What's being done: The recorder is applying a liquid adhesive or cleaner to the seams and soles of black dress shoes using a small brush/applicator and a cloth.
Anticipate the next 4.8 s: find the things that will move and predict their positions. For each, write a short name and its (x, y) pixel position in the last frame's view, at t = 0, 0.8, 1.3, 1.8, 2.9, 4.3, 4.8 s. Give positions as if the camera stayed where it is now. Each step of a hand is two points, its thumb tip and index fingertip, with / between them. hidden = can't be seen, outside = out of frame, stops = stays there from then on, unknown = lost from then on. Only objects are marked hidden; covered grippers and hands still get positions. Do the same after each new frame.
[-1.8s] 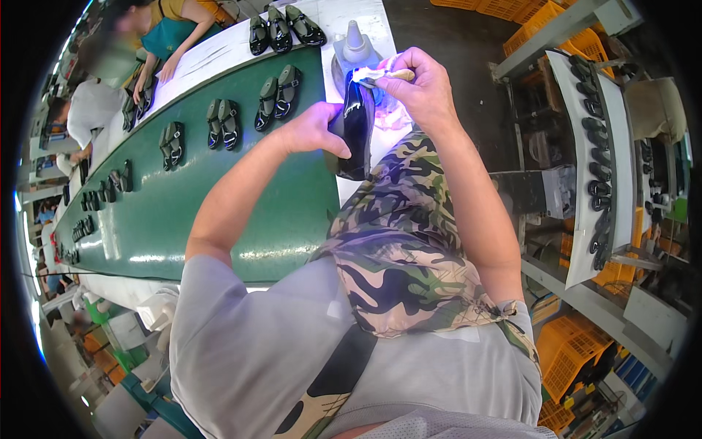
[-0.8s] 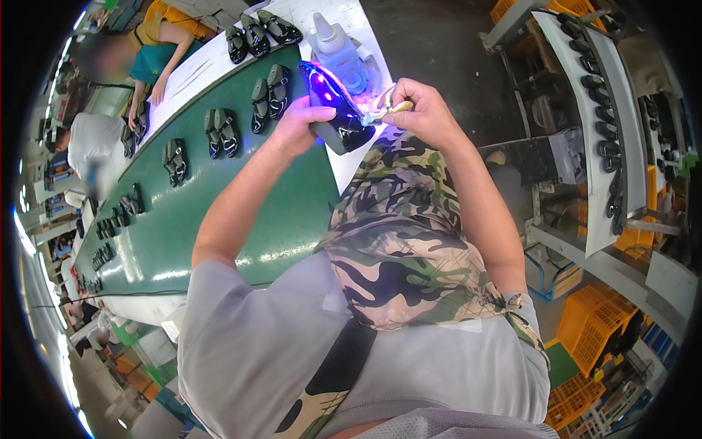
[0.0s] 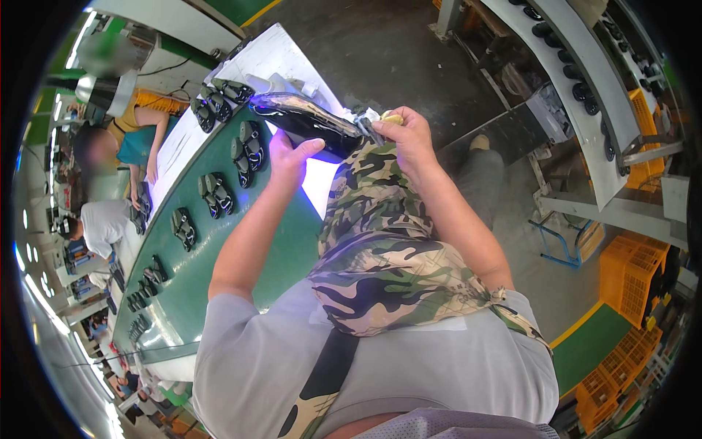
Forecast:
small brush with white cloth: (376, 123) (459, 113) (446, 129) (458, 135) (447, 120) (318, 110) (299, 122)
glossy black dress shoe: (253, 145) (253, 145) (253, 145) (253, 145) (240, 171) (259, 174) (274, 179)
right hand: (375, 125)/(387, 121) (464, 111)/(469, 116) (448, 129)/(452, 132) (460, 134)/(463, 135) (451, 115)/(458, 117) (312, 111)/(321, 103) (294, 124)/(301, 114)

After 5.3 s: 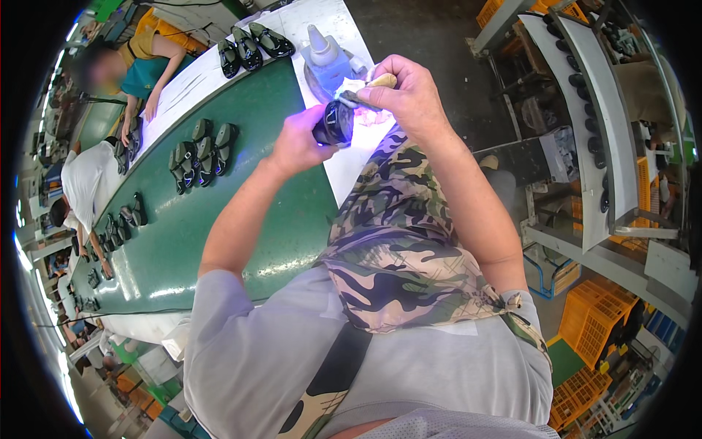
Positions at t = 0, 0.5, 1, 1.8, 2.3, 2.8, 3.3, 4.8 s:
small brush with white cloth: (367, 89) (370, 88) (377, 122) (436, 124) (478, 138) (515, 135) (505, 148) (473, 128)
glossy black dress shoe: (335, 124) (347, 139) (350, 128) (391, 109) (465, 102) (558, 93) (612, 71) hidden
glossy black dress shoe: (225, 148) (225, 148) (225, 148) (225, 148) hidden hidden hidden (270, 169)
left hand: (335, 145)/(334, 112) (339, 165)/(349, 140) (343, 141)/(356, 126) (373, 113)/(383, 95) (445, 117)/(439, 96) (525, 103)/(527, 77) (619, 75)/(621, 60) (272, 182)/(279, 173)
right hand: (362, 94)/(373, 87) (370, 93)/(382, 88) (377, 128)/(389, 121) (435, 127)/(444, 126) (478, 139)/(484, 143) (517, 136)/(515, 139) (506, 144)/(506, 150) (479, 123)/(480, 127)

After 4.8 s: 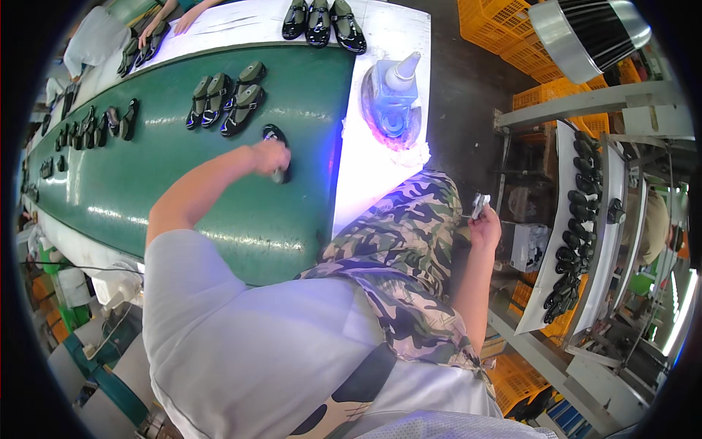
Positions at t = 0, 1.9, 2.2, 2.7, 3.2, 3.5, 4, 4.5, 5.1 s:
small brush with white cloth: (480, 205) (432, 131) (428, 124) (438, 160) (451, 155) (446, 150) (422, 162) (434, 179) (457, 185)
glossy black dress shoe: (276, 153) (407, 174) (422, 184) (415, 178) (420, 202) (414, 205) (409, 184) (397, 163) (441, 162)
left hand: (272, 167)/(284, 161) (363, 138)/(388, 118) (373, 145)/(402, 129) (373, 150)/(396, 132) (365, 203)/(381, 176) (370, 201)/(380, 179) (380, 163)/(386, 159) (365, 133)/(377, 131) (398, 146)/(402, 121)
right hand: (488, 205)/(487, 207) (433, 130)/(442, 129) (431, 127)/(440, 124) (438, 160)/(448, 155) (447, 152)/(457, 151) (444, 150)/(456, 151) (419, 165)/(432, 165) (430, 184)/(442, 182) (457, 181)/(463, 183)

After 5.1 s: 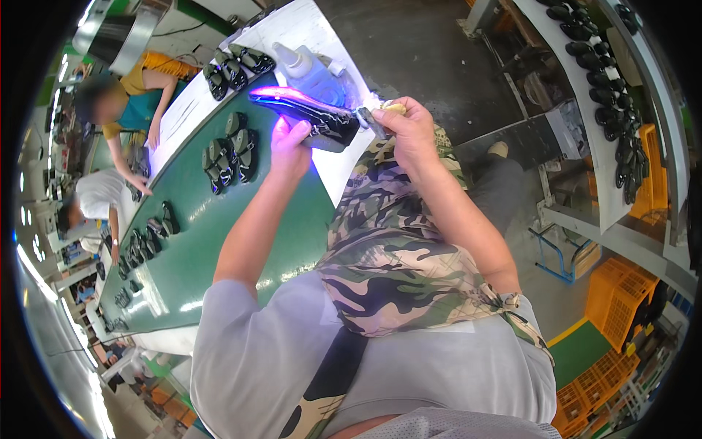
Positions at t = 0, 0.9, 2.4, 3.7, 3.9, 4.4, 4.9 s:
small brush with white cloth: (380, 115) (481, 135) (498, 133) (336, 103) (337, 105) (359, 94) (337, 78)
glossy black dress shoe: (246, 155) hidden (267, 141) (258, 226) (259, 229) (262, 185) (285, 152)
right hand: (375, 112)/(387, 109) (484, 131)/(485, 136) (501, 124)/(498, 125) (339, 102)/(335, 99) (344, 101)/(343, 98) (360, 95)/(367, 92) (336, 80)/(344, 74)

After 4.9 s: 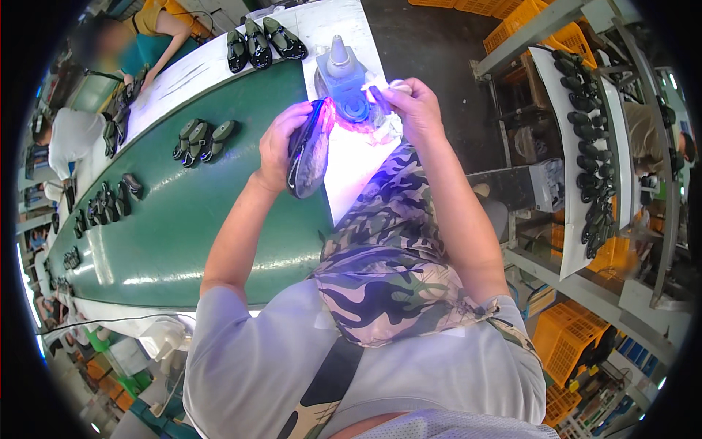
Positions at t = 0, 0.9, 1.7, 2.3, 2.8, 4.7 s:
small brush with white cloth: (387, 93) (382, 113) (377, 111) (376, 142) (407, 136) (480, 177)
glossy black dress shoe: (310, 148) (339, 137) (344, 155) (338, 140) (336, 129) hidden
left hand: (317, 134)/(302, 113) (336, 137)/(335, 106) (343, 178)/(352, 154) (337, 142)/(348, 131) (329, 124)/(337, 108) (648, 205)/(652, 186)
right hand: (386, 94)/(395, 91) (380, 114)/(391, 107) (379, 113)/(392, 111) (378, 146)/(388, 141) (404, 141)/(414, 138) (483, 174)/(484, 177)

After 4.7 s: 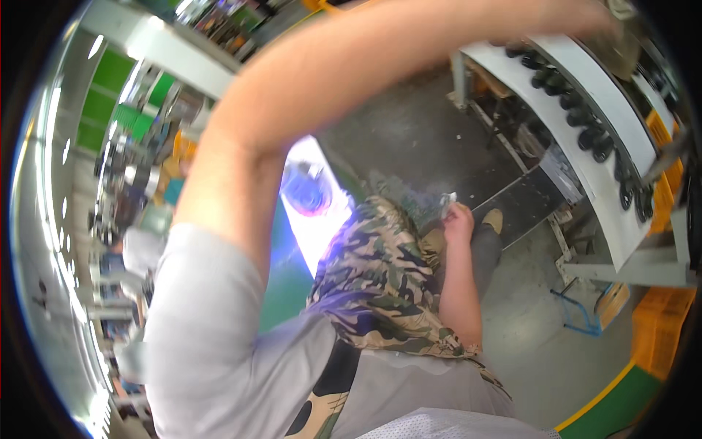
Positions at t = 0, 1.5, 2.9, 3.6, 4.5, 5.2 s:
small brush with white cloth: (449, 203) (387, 178) (271, 204) (283, 195) (309, 211) (326, 205)
glossy black dress shoe: hidden (234, 246) (253, 229) (257, 234) (266, 223) (262, 209)
left hand: (565, 74)/(555, 46) (252, 247)/(256, 235) (285, 223)/(271, 204) (285, 246)/(295, 220) (269, 215)/(282, 204) (283, 213)/(279, 192)
right hand: (450, 199)/(454, 201) (389, 172)/(390, 172) (267, 204)/(275, 198) (283, 198)/(290, 192) (307, 214)/(313, 209) (324, 203)/(332, 200)

